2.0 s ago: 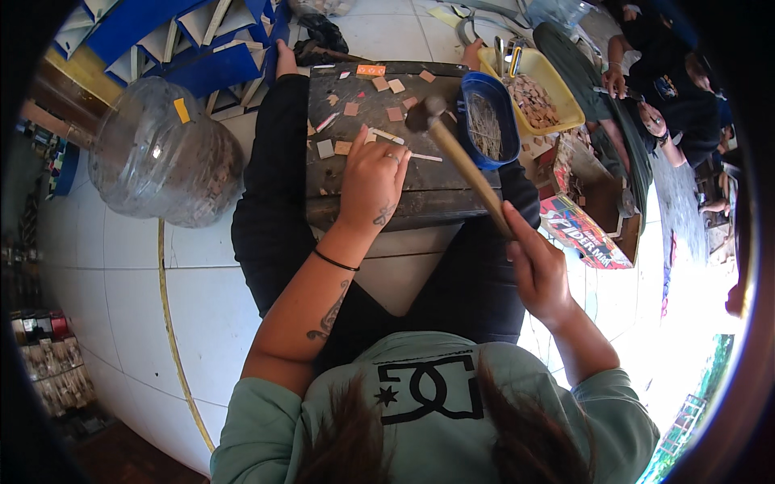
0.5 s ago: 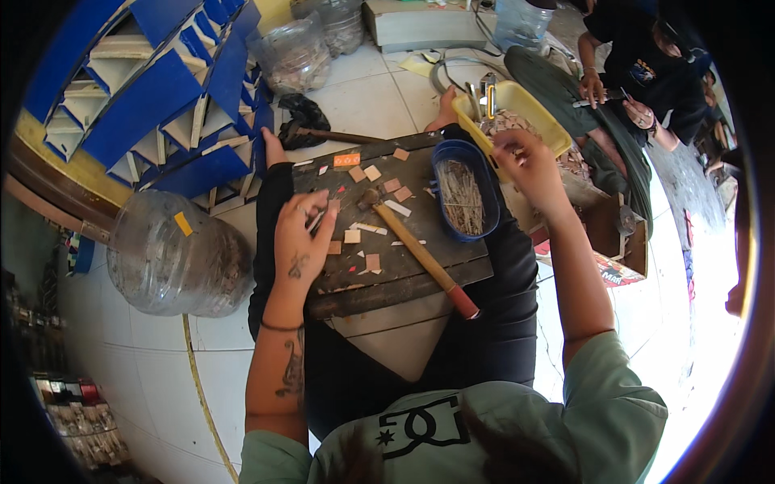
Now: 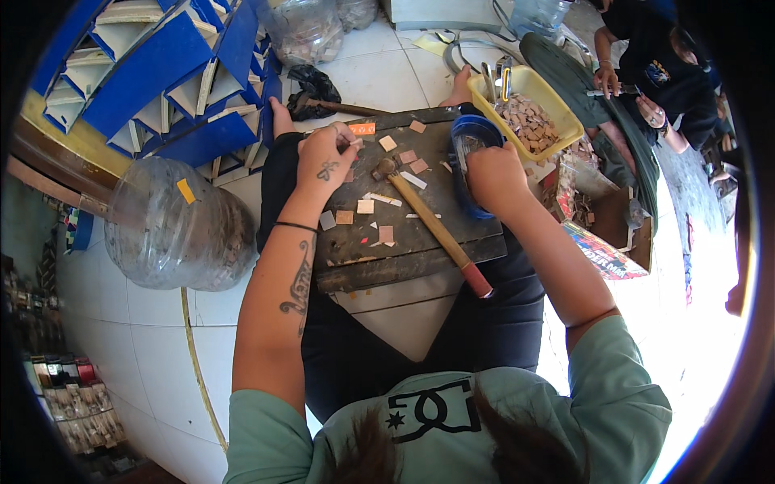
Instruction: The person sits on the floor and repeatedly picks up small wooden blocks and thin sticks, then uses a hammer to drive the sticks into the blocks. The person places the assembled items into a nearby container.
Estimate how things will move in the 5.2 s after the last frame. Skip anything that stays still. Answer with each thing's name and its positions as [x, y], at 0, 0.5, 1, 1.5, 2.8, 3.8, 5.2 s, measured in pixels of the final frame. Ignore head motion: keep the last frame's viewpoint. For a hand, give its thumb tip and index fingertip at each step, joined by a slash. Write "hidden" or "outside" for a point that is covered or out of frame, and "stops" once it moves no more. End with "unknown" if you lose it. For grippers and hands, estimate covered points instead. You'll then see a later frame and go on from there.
wooden-handled hammer: [434, 226] [434, 226] [434, 226] [434, 226] [434, 226] [450, 202] [480, 202]
small square wooden block: [355, 143] [390, 210] [397, 219] [404, 214] [403, 215] [405, 210] [405, 202]
thin stick: hidden [448, 170] [404, 210] [425, 191] [403, 209] [405, 201] [406, 190]
left hand: [359, 144]/[352, 140] [384, 220]/[380, 212] [395, 226]/[392, 218] [402, 221]/[402, 206] [403, 221]/[398, 214] [405, 210]/[402, 214] [403, 209]/[402, 207]
right hand: [477, 178]/[479, 176] [454, 167]/[455, 165] [407, 202]/[408, 196] [429, 186]/[431, 182] [408, 203]/[411, 200] [488, 244]/[477, 221] [528, 270]/[517, 227]

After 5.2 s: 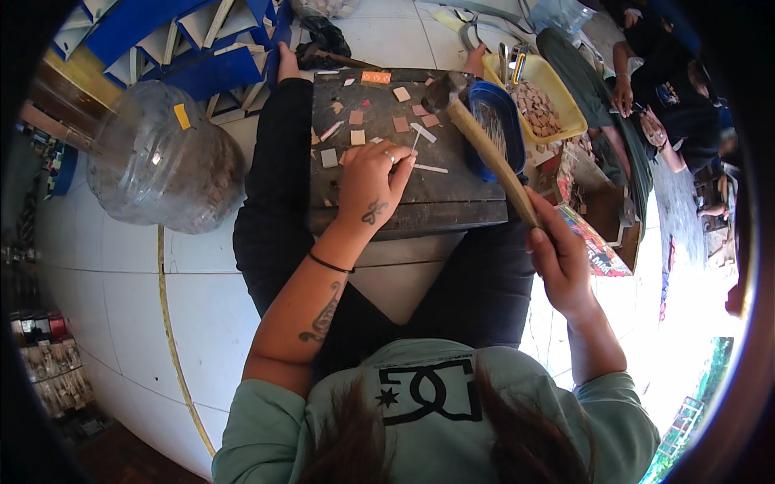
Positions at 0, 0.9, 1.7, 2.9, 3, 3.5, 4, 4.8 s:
wooden-handled hammer: [494, 160] [459, 199] [484, 172] [493, 166] [481, 179] [476, 181] [477, 171] [441, 161]
small square wooden block: [413, 154] [393, 179] [403, 164] [416, 154] [416, 154] [416, 155] [415, 156] [427, 161]
thin stick: [415, 142] [403, 169] [420, 155] hidden hidden hidden hidden [410, 150]
left hand: [409, 159]/[408, 158] [393, 181]/[389, 178] [400, 172]/[395, 166] [416, 154]/[411, 156] [415, 154]/[410, 156] [415, 156]/[411, 156] [414, 157]/[410, 157] [420, 156]/[427, 160]
right hand: [532, 236]/[526, 192] [497, 252]/[490, 214] [513, 239]/[511, 203] [531, 241]/[527, 195] [530, 241]/[524, 194] [527, 241]/[520, 197] [526, 239]/[519, 195] [445, 204]/[451, 166]

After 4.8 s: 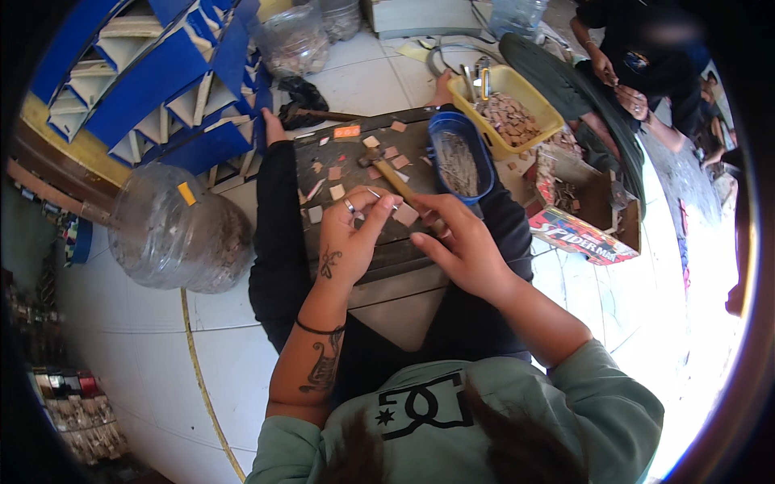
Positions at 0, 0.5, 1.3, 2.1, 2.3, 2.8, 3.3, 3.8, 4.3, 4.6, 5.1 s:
large clear plastic jug of wooden blocks: [179, 229] [179, 229] [206, 271] [233, 272] [233, 280] [226, 295] [228, 304] [223, 303] [196, 268] [170, 242] [176, 231]
handful of small wooden blocks: hidden hidden hidden hidden hidden hidden hidden [225, 287] [171, 306] [336, 181] [353, 196]
left hand: [388, 200]/[397, 201] [183, 222]/[161, 201] [277, 290]/[270, 298] [317, 312]/[300, 298] [321, 314]/[304, 299] [323, 334]/[308, 314] [335, 339]/[310, 319] [326, 334]/[304, 316] [267, 300]/[248, 297] [179, 258]/[175, 273] [189, 226]/[161, 213]
right hand: [419, 237]/[418, 202] [565, 97]/[565, 89] [208, 256]/[187, 261] [250, 311]/[211, 292] [255, 312]/[217, 299] [248, 307]/[221, 297] [246, 308]/[219, 305] [249, 302]/[231, 299] [188, 324]/[178, 306] [334, 215]/[315, 187] [374, 218]/[336, 185]

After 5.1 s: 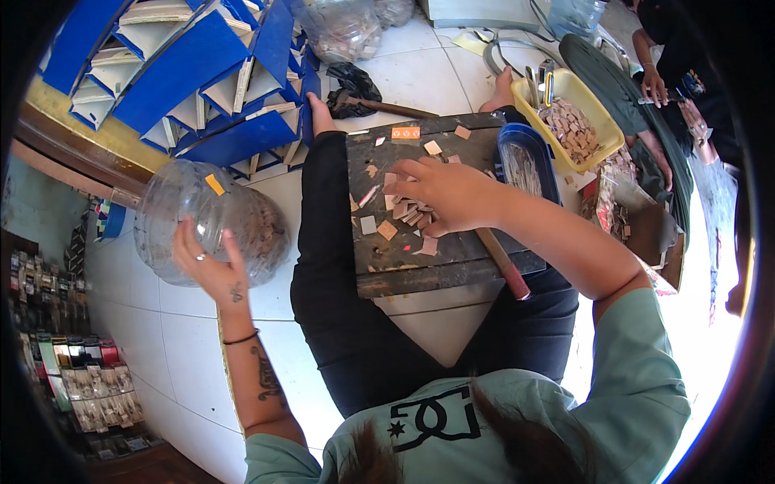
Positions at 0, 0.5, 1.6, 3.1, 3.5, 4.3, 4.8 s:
small square wooden block: hidden [385, 229] [411, 246] [443, 263] stops
thin stick: hidden hidden hidden [464, 247] [453, 253] [468, 237] [448, 256]
left hand: [227, 227]/[195, 213] [385, 233]/[378, 212] [410, 248]/[412, 238] [438, 268]/[438, 260] [443, 269]/[441, 257] [445, 266]/[439, 259] [439, 268]/[434, 260]
right hand: [429, 231]/[391, 192] [527, 181]/[527, 171] [518, 175]/[525, 164] [468, 245]/[465, 237] [457, 253]/[459, 245] [471, 241]/[475, 236] [453, 254]/[455, 250]

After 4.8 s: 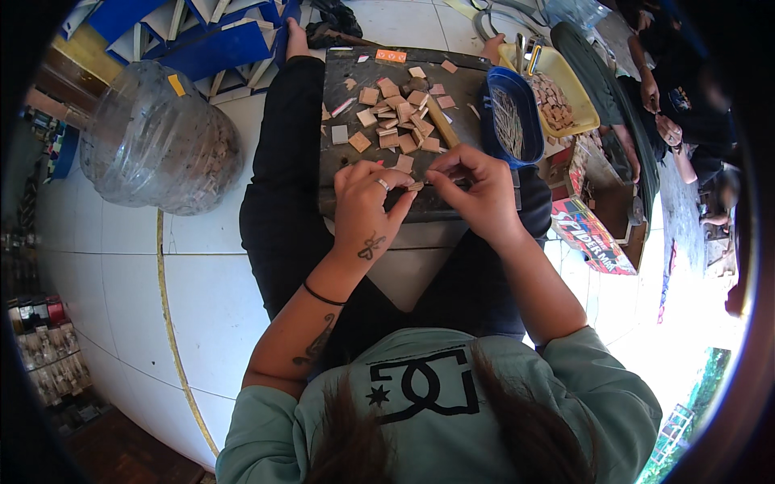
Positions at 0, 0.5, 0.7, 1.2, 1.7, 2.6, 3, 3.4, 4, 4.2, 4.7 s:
wooden-handled hammer: [454, 144] [454, 144] [454, 144] [454, 144] [472, 140] [502, 197] [494, 212] [492, 201] [502, 208] [486, 220] [485, 220]
left hand: [410, 194]/[407, 183] [412, 194]/[407, 183] [410, 194]/[408, 183] [417, 182]/[415, 178] [420, 175]/[414, 179] [421, 176]/[414, 179] [419, 176]/[415, 178] [419, 176]/[414, 177] [408, 195]/[411, 186] stops
right hand: [431, 176]/[433, 172] [427, 181]/[428, 175] [425, 180]/[429, 175] [424, 178]/[431, 168] [493, 194]/[501, 173] [541, 276]/[542, 232] [540, 278]/[537, 235] [540, 275]/[535, 233] [535, 269]/[533, 232] [523, 280]/[517, 243] [514, 279]/[512, 242]

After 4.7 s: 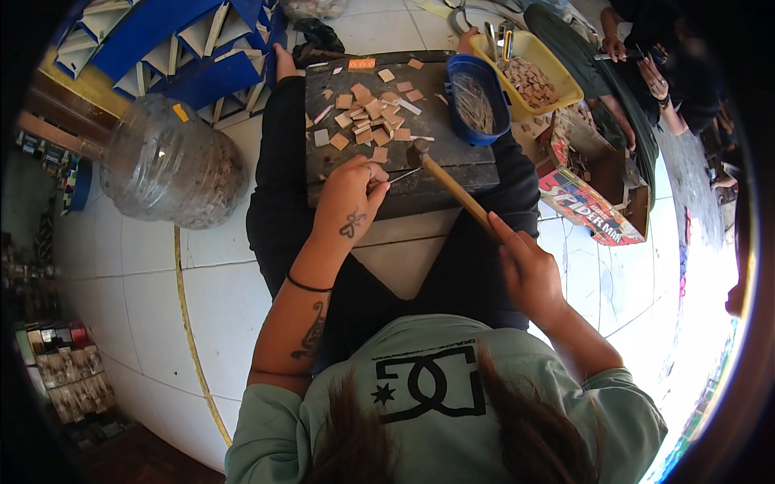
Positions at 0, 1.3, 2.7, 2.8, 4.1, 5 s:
wooden-handled hammer: [460, 195] [501, 170] [451, 137] [452, 135] [447, 158] [437, 115]
small square wooden block: [385, 183] [391, 155] [395, 138] [395, 138] [395, 140] [449, 141]
thin stick: [404, 175] hidden hidden hidden hidden [433, 130]
left hand: [385, 186]/[382, 182] [393, 156]/[394, 150] [395, 135]/[391, 146] [395, 135]/[391, 146] [395, 140]/[389, 145] [434, 144]/[430, 133]
right hand: [503, 252]/[492, 213] [522, 228]/[510, 200] [510, 208]/[494, 156] [509, 209]/[490, 159] [500, 213]/[483, 166] [461, 149]/[463, 133]

